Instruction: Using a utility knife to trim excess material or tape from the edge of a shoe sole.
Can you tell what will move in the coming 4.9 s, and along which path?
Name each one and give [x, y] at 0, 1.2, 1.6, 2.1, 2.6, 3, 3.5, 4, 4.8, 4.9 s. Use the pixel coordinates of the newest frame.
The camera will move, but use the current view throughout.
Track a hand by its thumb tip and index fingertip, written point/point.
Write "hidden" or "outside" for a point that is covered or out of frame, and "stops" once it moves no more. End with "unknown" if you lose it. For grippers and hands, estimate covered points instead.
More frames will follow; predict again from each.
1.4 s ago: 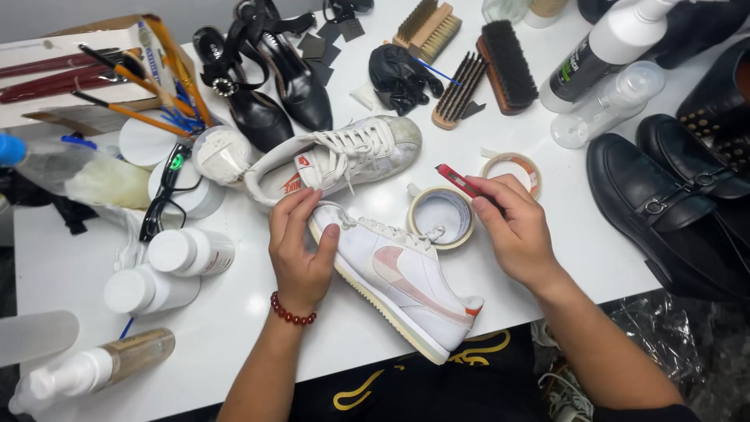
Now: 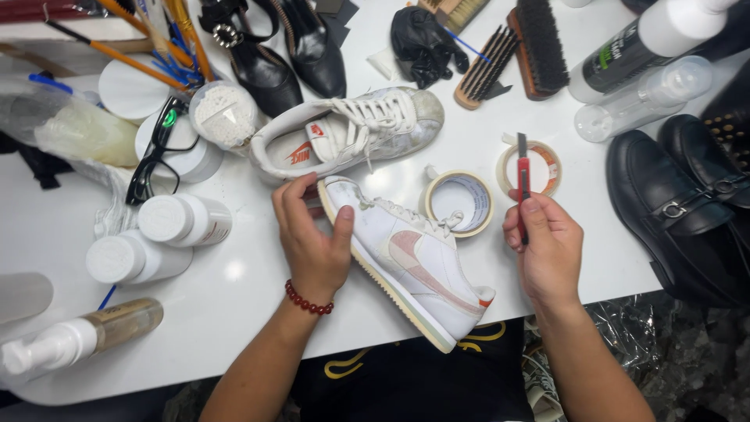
white sneaker with taped pink swoosh: [407, 264] [397, 290] [400, 289] [376, 321] [370, 321] [363, 323] [357, 320] [361, 309] [363, 316] [369, 324]
red utility knife: [524, 185] [486, 227] [473, 277] [415, 282] [414, 319] [420, 342] [397, 394] [383, 299] [488, 302] [480, 305]
left hand: [350, 205]/[312, 173] [375, 218]/[364, 175] [370, 217]/[366, 175] [399, 227]/[402, 190] [401, 233]/[401, 201] [376, 243]/[370, 214] [347, 341]/[326, 276] [363, 380]/[324, 301] [337, 376]/[325, 315] [334, 377]/[333, 323]
right hand: [529, 200]/[510, 194] [474, 239]/[475, 236] [451, 286]/[447, 265] [430, 286]/[413, 262] [423, 320]/[376, 302] [425, 344]/[375, 316] [406, 407]/[358, 369] [399, 302]/[378, 289] [456, 300]/[451, 275] [441, 311]/[446, 302]

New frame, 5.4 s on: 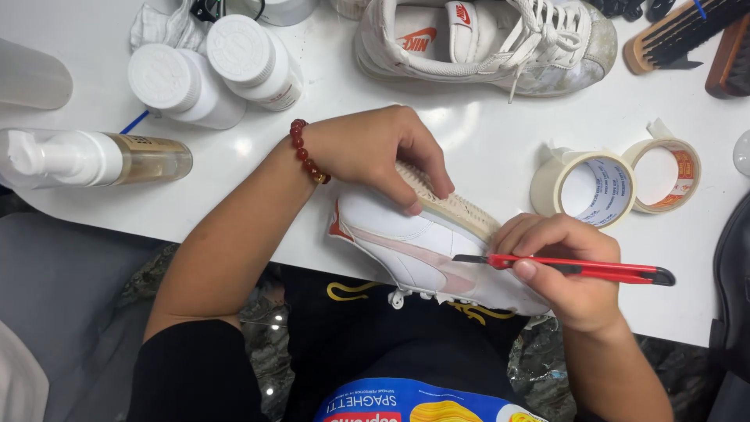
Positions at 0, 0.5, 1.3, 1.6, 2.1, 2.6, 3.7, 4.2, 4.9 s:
white sneaker with taped pink swoosh: [434, 244] [436, 213] [432, 210] [433, 207] [435, 204] [438, 202] [429, 220] [449, 219] [510, 249]
red utility knife: [568, 267] [559, 284] [543, 278] [540, 275] [521, 289] [523, 293] [531, 280] [535, 318] [574, 394]
left hand: [413, 212]/[444, 197] [422, 191]/[412, 128] [424, 194]/[421, 123] [423, 197]/[422, 124] [421, 201]/[416, 128] [422, 203]/[419, 128] [407, 283]/[375, 265] [452, 261]/[437, 204] [498, 342]/[485, 245]
right hand: [519, 265]/[525, 266] [506, 262]/[521, 258] [488, 264]/[502, 250] [483, 262]/[496, 250] [475, 269]/[491, 259] [482, 274]/[500, 267] [502, 277]/[513, 258] [510, 301]/[531, 283] [541, 378]/[592, 375]

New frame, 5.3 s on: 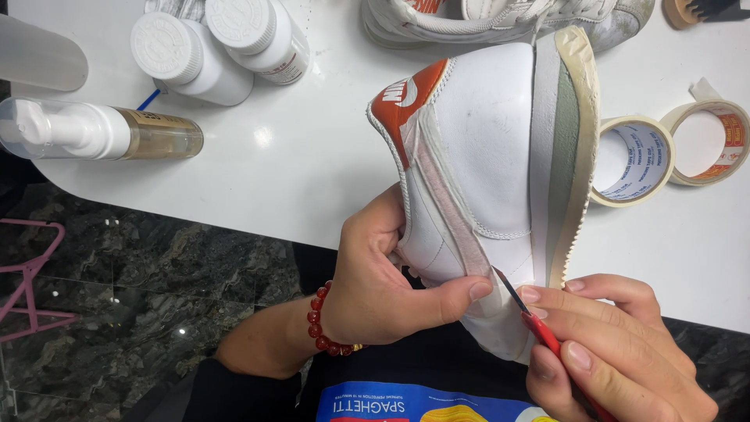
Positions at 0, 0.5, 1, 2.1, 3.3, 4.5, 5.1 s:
white sneaker with taped pink swoosh: [492, 193] [494, 191] [490, 193] [490, 197] [500, 213] [505, 215] [509, 215]
red utility knife: [554, 345] [538, 348] [530, 354] [530, 362] [546, 339] [544, 325] [541, 330]
left hand: [476, 293]/[465, 196] [472, 296]/[465, 199] [474, 292]/[467, 188] [466, 294]/[461, 184] [467, 303]/[473, 198] [474, 302]/[480, 209] [477, 303]/[482, 206]
right hand: [527, 341]/[572, 334] [512, 350]/[546, 346] [508, 360]/[539, 353] [518, 373]/[539, 362] [522, 339]/[563, 334] [513, 323]/[557, 319] [517, 340]/[547, 330]

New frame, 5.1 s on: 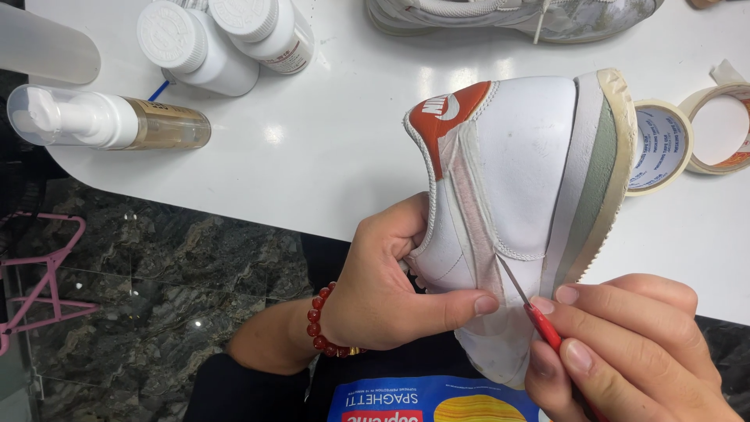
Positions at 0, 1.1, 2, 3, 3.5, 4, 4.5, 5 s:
white sneaker with taped pink swoosh: [518, 217] [525, 224] [528, 224] [524, 224] [512, 216] [479, 205] [490, 213] [487, 202]
red utility knife: [551, 335] [557, 344] [562, 348] [563, 363] [561, 372] [634, 351] [578, 358] [649, 295]
left hand: [485, 308]/[490, 207] [487, 309]/[492, 214] [486, 313]/[495, 207] [487, 305]/[494, 201] [479, 298]/[486, 190] [476, 284]/[468, 178] [482, 303]/[466, 176] [486, 297]/[465, 179]
right hand: [526, 344]/[558, 335] [535, 355]/[574, 354] [547, 354]/[580, 357] [549, 372]/[571, 362] [562, 373]/[571, 364] [671, 373]/[628, 314] [569, 351]/[605, 347] [519, 290]/[624, 244]

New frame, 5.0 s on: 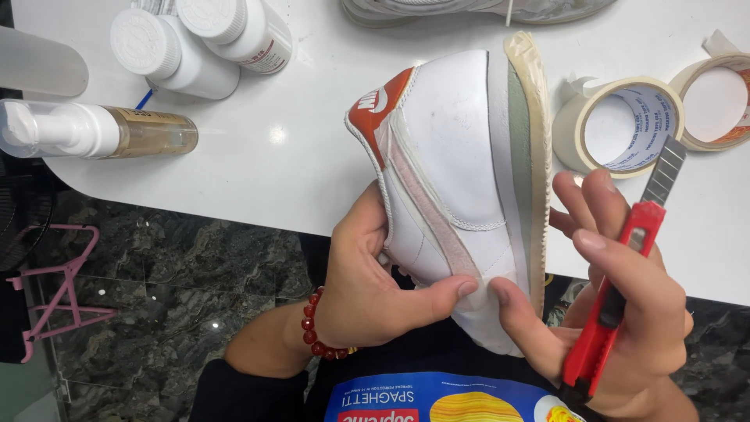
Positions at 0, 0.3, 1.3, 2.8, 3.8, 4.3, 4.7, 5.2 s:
white sneaker with taped pink swoosh: [459, 193] [472, 188] [456, 169] [448, 188] [444, 186] [440, 182] stops
red utility knife: [619, 279] [608, 257] [574, 242] [560, 337] [549, 336] [538, 334] stops
left hand: [463, 289]/[439, 172] [479, 297]/[448, 181] [463, 274]/[420, 165] [458, 293]/[407, 157] [453, 292]/[404, 153] [451, 287]/[400, 150] [448, 285]/[396, 145] [449, 285]/[400, 150]
right hand: [494, 280]/[590, 228] [500, 278]/[583, 212] [494, 279]/[561, 201] [551, 329]/[588, 330] [546, 337]/[577, 331] [527, 344]/[552, 341] [529, 353]/[540, 348] [528, 353]/[542, 344]

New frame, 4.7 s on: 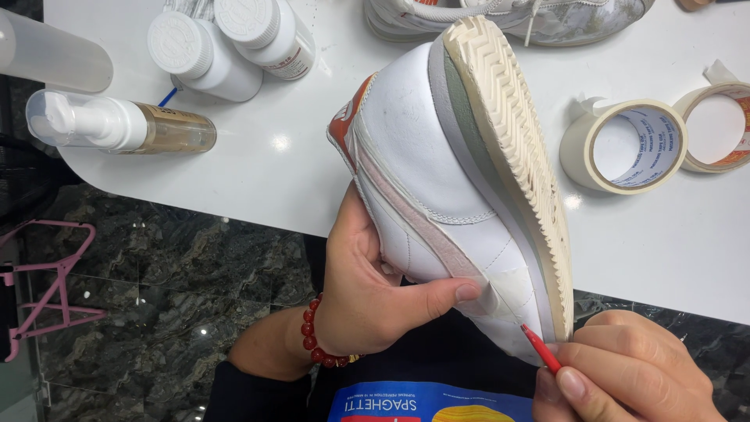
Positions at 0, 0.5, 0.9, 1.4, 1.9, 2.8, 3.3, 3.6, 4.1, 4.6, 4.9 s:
white sneaker with taped pink swoosh: [462, 190] [461, 191] [460, 191] [460, 192] [467, 190] [462, 186] [455, 179] [453, 176] [444, 173] [447, 187] [452, 179]
red utility knife: [546, 354] [545, 349] [543, 347] [539, 351] [547, 363] [535, 346] [538, 350] [539, 352] [561, 359] [538, 339] [538, 335]
left hand: [468, 292]/[421, 155] [468, 292]/[424, 160] [467, 290]/[423, 159] [467, 289]/[426, 166] [462, 286]/[420, 157] [466, 282]/[422, 156] [458, 272]/[409, 149] [455, 270]/[407, 145] [456, 267]/[400, 147] [464, 281]/[411, 164] [458, 271]/[406, 156]
right hand: [539, 366]/[552, 360] [539, 366]/[555, 356] [533, 369]/[550, 358] [527, 369]/[544, 359] [553, 372]/[557, 359] [522, 356]/[537, 351] [526, 368]/[539, 362] [536, 375]/[547, 362] [545, 362]/[573, 369] [520, 345]/[552, 344] [522, 341]/[554, 342]

